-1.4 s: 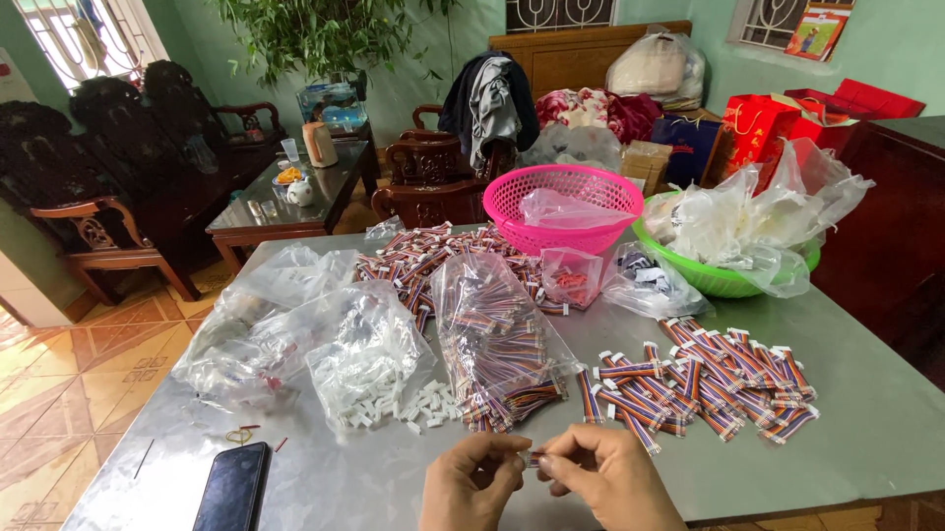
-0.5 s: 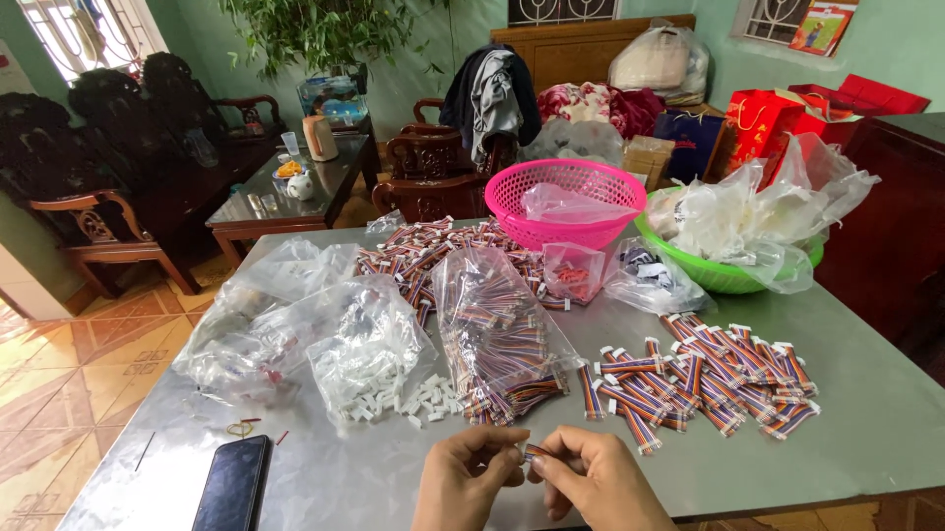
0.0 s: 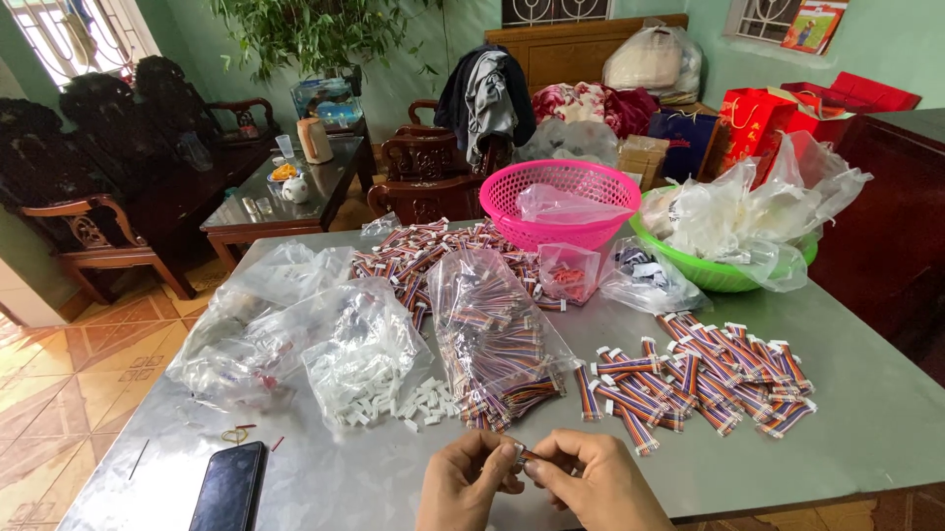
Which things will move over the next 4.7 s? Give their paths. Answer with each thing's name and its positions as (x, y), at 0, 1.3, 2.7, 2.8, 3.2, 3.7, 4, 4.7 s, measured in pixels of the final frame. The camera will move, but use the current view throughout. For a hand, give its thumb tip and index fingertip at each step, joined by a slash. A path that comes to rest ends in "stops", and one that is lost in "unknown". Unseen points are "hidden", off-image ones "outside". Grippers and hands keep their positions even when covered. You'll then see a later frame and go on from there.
multicolored ribbon cable: hidden hidden (524, 390) (531, 392) (531, 424) (512, 428) (524, 452) (531, 476)
left hand: (510, 442)/(515, 458) (508, 439)/(505, 463) (501, 440)/(488, 408) (497, 441)/(487, 413) (518, 449)/(519, 447) (520, 455)/(521, 457) (527, 487)/(525, 494) unknown
right hand: (527, 463)/(532, 477) (520, 464)/(520, 476) (541, 399)/(545, 397) (550, 393)/(552, 403) (546, 424)/(547, 432) (520, 447)/(516, 439) (518, 472)/(526, 477) (523, 472)/(530, 480)

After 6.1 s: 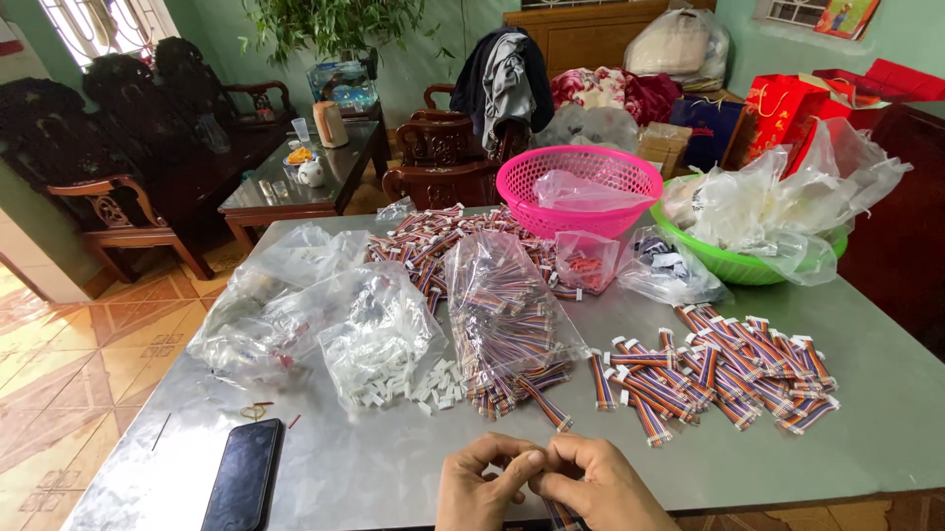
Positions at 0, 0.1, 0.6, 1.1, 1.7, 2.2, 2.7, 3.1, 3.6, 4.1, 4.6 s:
multicolored ribbon cable: (552, 499) (555, 497) (527, 462) (551, 438) (550, 435) (560, 446) (554, 444) (552, 444) (552, 445) (553, 450) (567, 450)
left hand: (539, 452)/(539, 455) (536, 449)/(532, 456) (516, 443)/(515, 452) (426, 411)/(427, 407) (527, 441)/(524, 433) (519, 426)/(532, 410) (523, 429)/(538, 416) (524, 431)/(539, 420) (522, 432)/(537, 420) (529, 445)/(539, 424) (525, 440)/(533, 430)
right hand: (530, 472)/(560, 487) (531, 470)/(552, 484) (521, 454)/(521, 471) (549, 440)/(552, 457) (551, 437)/(542, 445) (549, 443)/(547, 453) (548, 443)/(553, 456) (548, 443)/(551, 458) (549, 444)/(554, 461) (551, 445)/(560, 460) (553, 443)/(559, 454)

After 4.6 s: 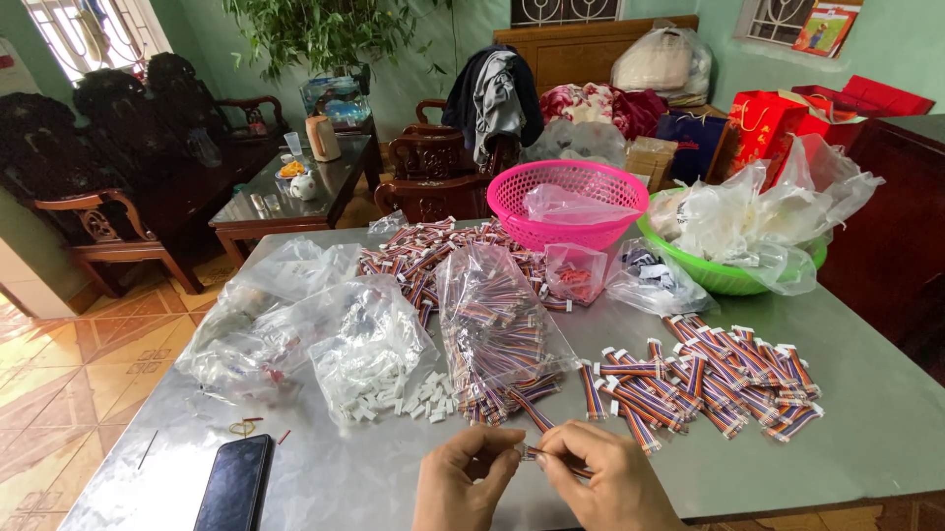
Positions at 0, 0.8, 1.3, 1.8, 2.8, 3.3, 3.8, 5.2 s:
multicolored ribbon cable: (557, 462) (546, 452) (545, 455) (545, 456) (535, 445) (535, 449) (542, 454) (526, 457)
left hand: (515, 453)/(523, 442) (515, 456)/(524, 441) (518, 452)/(524, 439) (510, 449)/(518, 434) (508, 441)/(514, 427) (508, 444)/(514, 430) (507, 444)/(514, 428) (514, 443)/(516, 460)
right hand: (542, 454)/(549, 465) (535, 463)/(540, 471) (534, 462)/(557, 477) (536, 461)/(534, 472) (530, 448)/(531, 459) (525, 451)/(541, 475) (526, 456)/(538, 470) (524, 451)/(524, 466)

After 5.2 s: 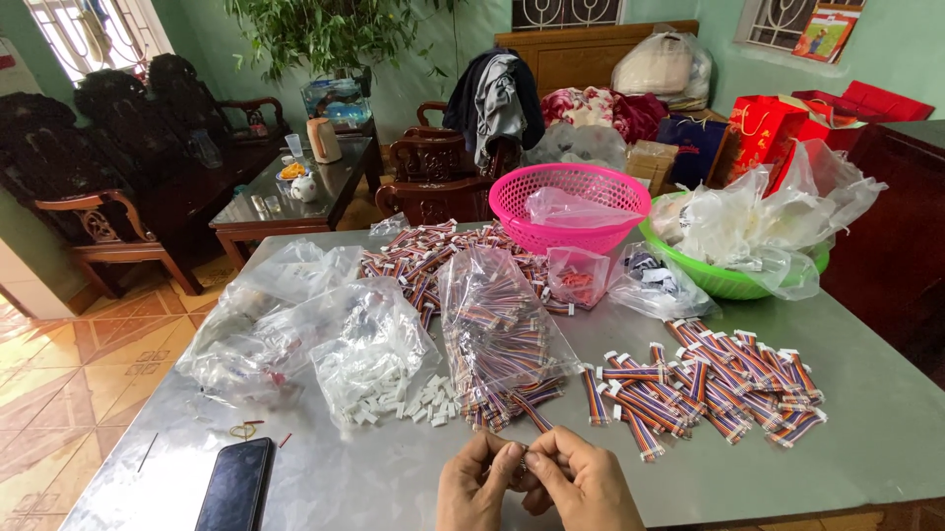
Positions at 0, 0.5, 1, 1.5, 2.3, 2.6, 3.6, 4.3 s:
multicolored ribbon cable: (529, 462) (529, 459) (562, 440) hidden hidden hidden hidden hidden
multicolored ribbon cable: (532, 413) (532, 413) (532, 413) (540, 418) (537, 436) (540, 436) (541, 457) (547, 463)
small white plastic connector: (521, 451) (516, 448) (551, 420) hidden hidden hidden hidden hidden
left hand: (516, 447)/(518, 465) (505, 438)/(501, 464) (516, 444)/(520, 442) (505, 459)/(508, 457) (526, 472)/(528, 470) (536, 473)/(535, 479) (542, 491)/(537, 500) (542, 493)/(537, 495)
right hand: (527, 455)/(527, 471) (518, 463)/(516, 469) (559, 435)/(553, 438) (529, 438)/(545, 422) (530, 444)/(536, 458) (531, 465)/(519, 460) (532, 448)/(537, 452) (532, 453)/(535, 460)

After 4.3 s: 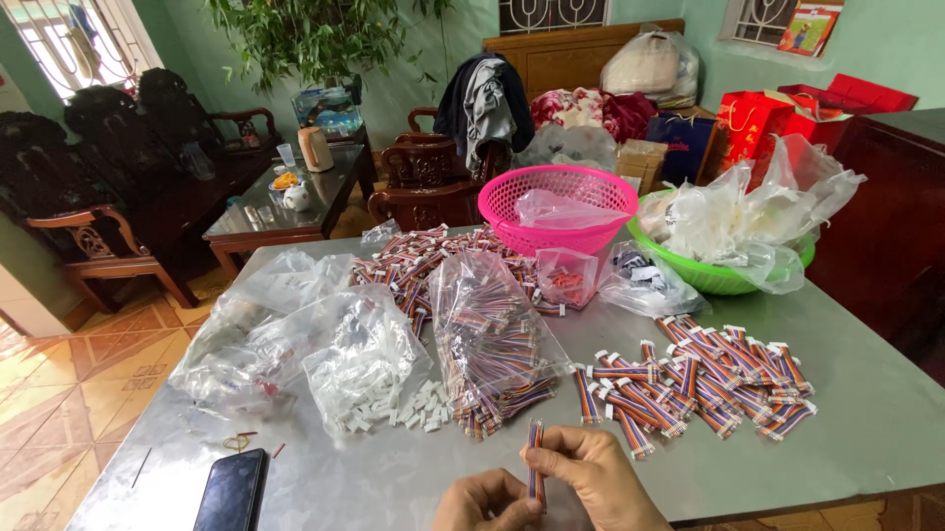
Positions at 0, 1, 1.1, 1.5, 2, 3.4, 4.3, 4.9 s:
multicolored ribbon cable: (536, 465) (523, 496) (524, 495) (525, 496) (511, 462) (525, 451) stops
left hand: (534, 494)/(529, 496) (521, 461)/(507, 468) (519, 462)/(510, 467) (524, 461)/(510, 466) (505, 451)/(496, 461) (436, 434)/(438, 417) (491, 439)/(500, 426) (494, 440)/(505, 424)
right hand: (523, 455)/(526, 462) (506, 476)/(523, 492) (507, 474)/(530, 492) (509, 482)/(522, 491) (504, 464)/(516, 481) (525, 451)/(537, 469) (525, 450)/(523, 460) (521, 456)/(519, 467)

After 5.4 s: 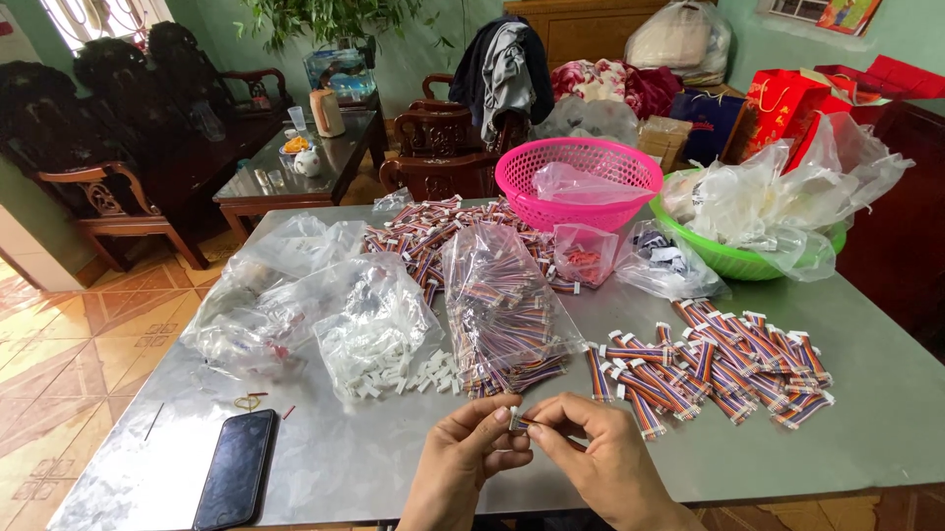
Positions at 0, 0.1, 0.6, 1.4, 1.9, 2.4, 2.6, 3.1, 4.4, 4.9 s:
multicolored ribbon cable: (532, 428) (532, 426) (531, 429) (529, 426) (529, 431) (531, 432) (532, 431) (531, 432) (519, 442) (522, 500)
small white plastic connector: (512, 419) (512, 419) (512, 421) (510, 423) (513, 429) (516, 430) (514, 428) (513, 428) hidden (489, 430)
left hand: (509, 412)/(518, 400) (509, 414)/(519, 402) (507, 414)/(516, 405) (506, 417)/(515, 411) (508, 421)/(518, 415) (511, 422)/(520, 414) (508, 427)/(518, 410) (509, 426)/(519, 412) (513, 428)/(512, 431) (517, 471)/(514, 481)
right hand: (533, 428)/(533, 438) (534, 428)/(534, 441) (532, 428)/(534, 442) (535, 428)/(536, 441) (534, 432)/(542, 451) (534, 433)/(544, 455) (534, 432)/(545, 453) (530, 437)/(540, 454) (511, 442)/(513, 453) (521, 486)/(527, 499)

